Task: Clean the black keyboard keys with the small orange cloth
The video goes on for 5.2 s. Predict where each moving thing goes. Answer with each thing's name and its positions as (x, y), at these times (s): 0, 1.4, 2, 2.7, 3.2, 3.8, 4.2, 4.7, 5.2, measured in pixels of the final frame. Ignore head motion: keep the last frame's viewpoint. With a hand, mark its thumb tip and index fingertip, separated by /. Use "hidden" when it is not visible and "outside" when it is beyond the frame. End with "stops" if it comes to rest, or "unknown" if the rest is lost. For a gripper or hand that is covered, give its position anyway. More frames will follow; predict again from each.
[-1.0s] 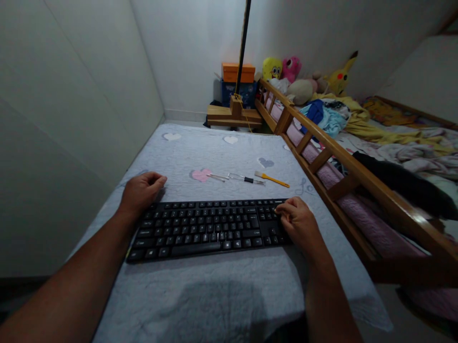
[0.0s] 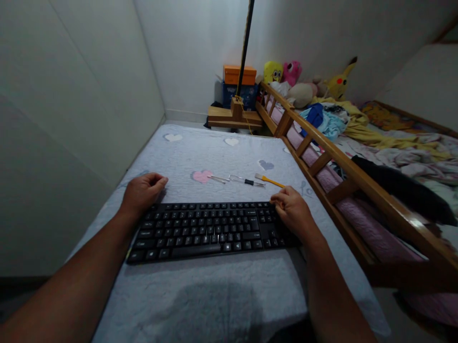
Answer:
small orange cloth: (273, 202) (273, 213) (268, 211) (266, 214) (261, 208) (263, 223) (257, 205) (240, 203) (242, 204)
right hand: (277, 203)/(270, 204) (279, 216)/(271, 215) (273, 213)/(265, 213) (272, 215)/(265, 215) (266, 209)/(258, 209) (271, 224)/(262, 226) (262, 207)/(256, 207) (243, 202)/(238, 205) (245, 202)/(241, 208)

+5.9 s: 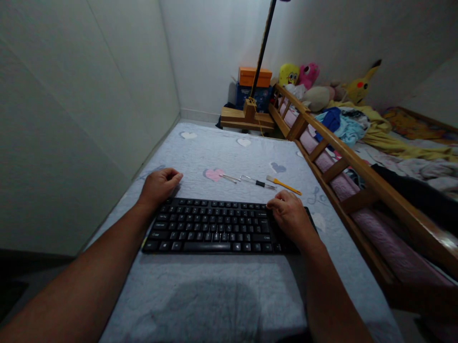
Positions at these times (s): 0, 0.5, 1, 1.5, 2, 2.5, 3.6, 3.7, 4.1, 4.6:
small orange cloth: (269, 207) (262, 213) (258, 214) (264, 222) (266, 234) (256, 238) (262, 247) (259, 247) (245, 246) (228, 246)
right hand: (275, 206)/(267, 209) (268, 213)/(260, 216) (266, 215)/(257, 217) (269, 222)/(261, 225) (275, 235)/(265, 238) (264, 238)/(255, 242) (269, 248)/(261, 250) (265, 248)/(257, 250) (252, 248)/(245, 251) (236, 246)/(228, 252)

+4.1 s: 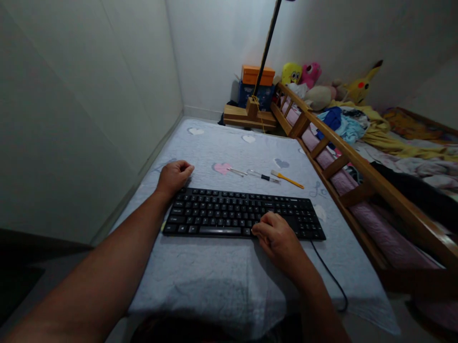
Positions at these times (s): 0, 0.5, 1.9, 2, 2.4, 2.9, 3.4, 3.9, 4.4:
small orange cloth: (254, 232) (239, 231) (206, 231) (203, 230) (192, 230) (179, 231) (171, 230) (175, 231) (176, 220)
right hand: (260, 233)/(254, 236) (246, 231)/(239, 236) (210, 229)/(207, 236) (205, 230)/(203, 233) (196, 229)/(193, 234) (183, 229)/(182, 236) (175, 227)/(172, 234) (183, 229)/(177, 235) (180, 218)/(178, 225)

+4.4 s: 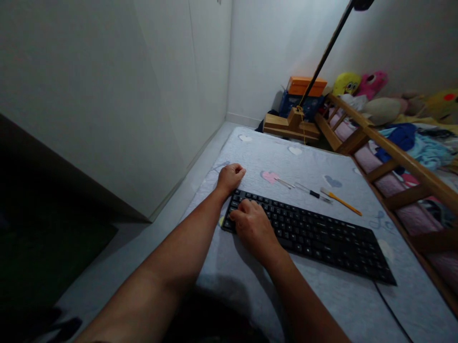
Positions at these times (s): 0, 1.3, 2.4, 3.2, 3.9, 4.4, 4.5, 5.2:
small orange cloth: (231, 217) (235, 219) (236, 222) (239, 220) (255, 224) (245, 222) (250, 224) (268, 227)
right hand: (235, 217)/(232, 222) (241, 219)/(235, 223) (243, 223)/(235, 226) (245, 221)/(237, 223) (262, 225)/(252, 226) (253, 224)/(245, 227) (257, 224)/(249, 228) (275, 230)/(265, 230)

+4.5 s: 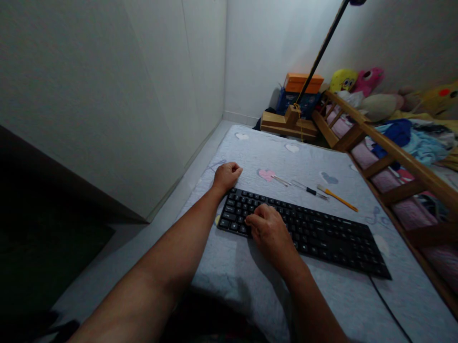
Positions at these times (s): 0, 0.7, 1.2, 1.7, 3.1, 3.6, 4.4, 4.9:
small orange cloth: (248, 222) (265, 225) (264, 227) (264, 229) (292, 233) (287, 232) (301, 237) (302, 238)
right hand: (254, 223)/(246, 226) (273, 228)/(263, 228) (273, 229)/(264, 230) (271, 231)/(262, 231) (303, 238)/(292, 235) (296, 239)/(284, 235) (311, 243)/(300, 238) (312, 245)/(300, 239)

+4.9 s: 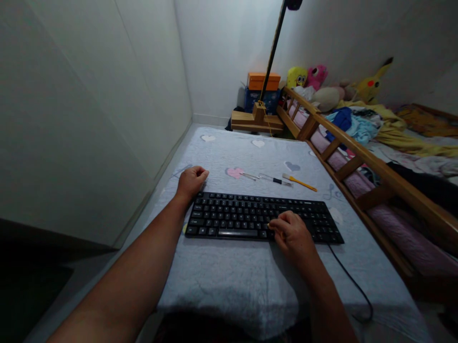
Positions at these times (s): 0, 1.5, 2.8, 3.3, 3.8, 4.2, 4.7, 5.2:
small orange cloth: (270, 227) (290, 228) (289, 219) (282, 220) (274, 218) (280, 219) (277, 219) (261, 218)
right hand: (279, 230)/(268, 228) (296, 231)/(288, 228) (295, 222)/(286, 220) (288, 222)/(279, 221) (279, 219)/(271, 219) (286, 221)/(277, 221) (284, 220)/(274, 219) (266, 219)/(259, 221)

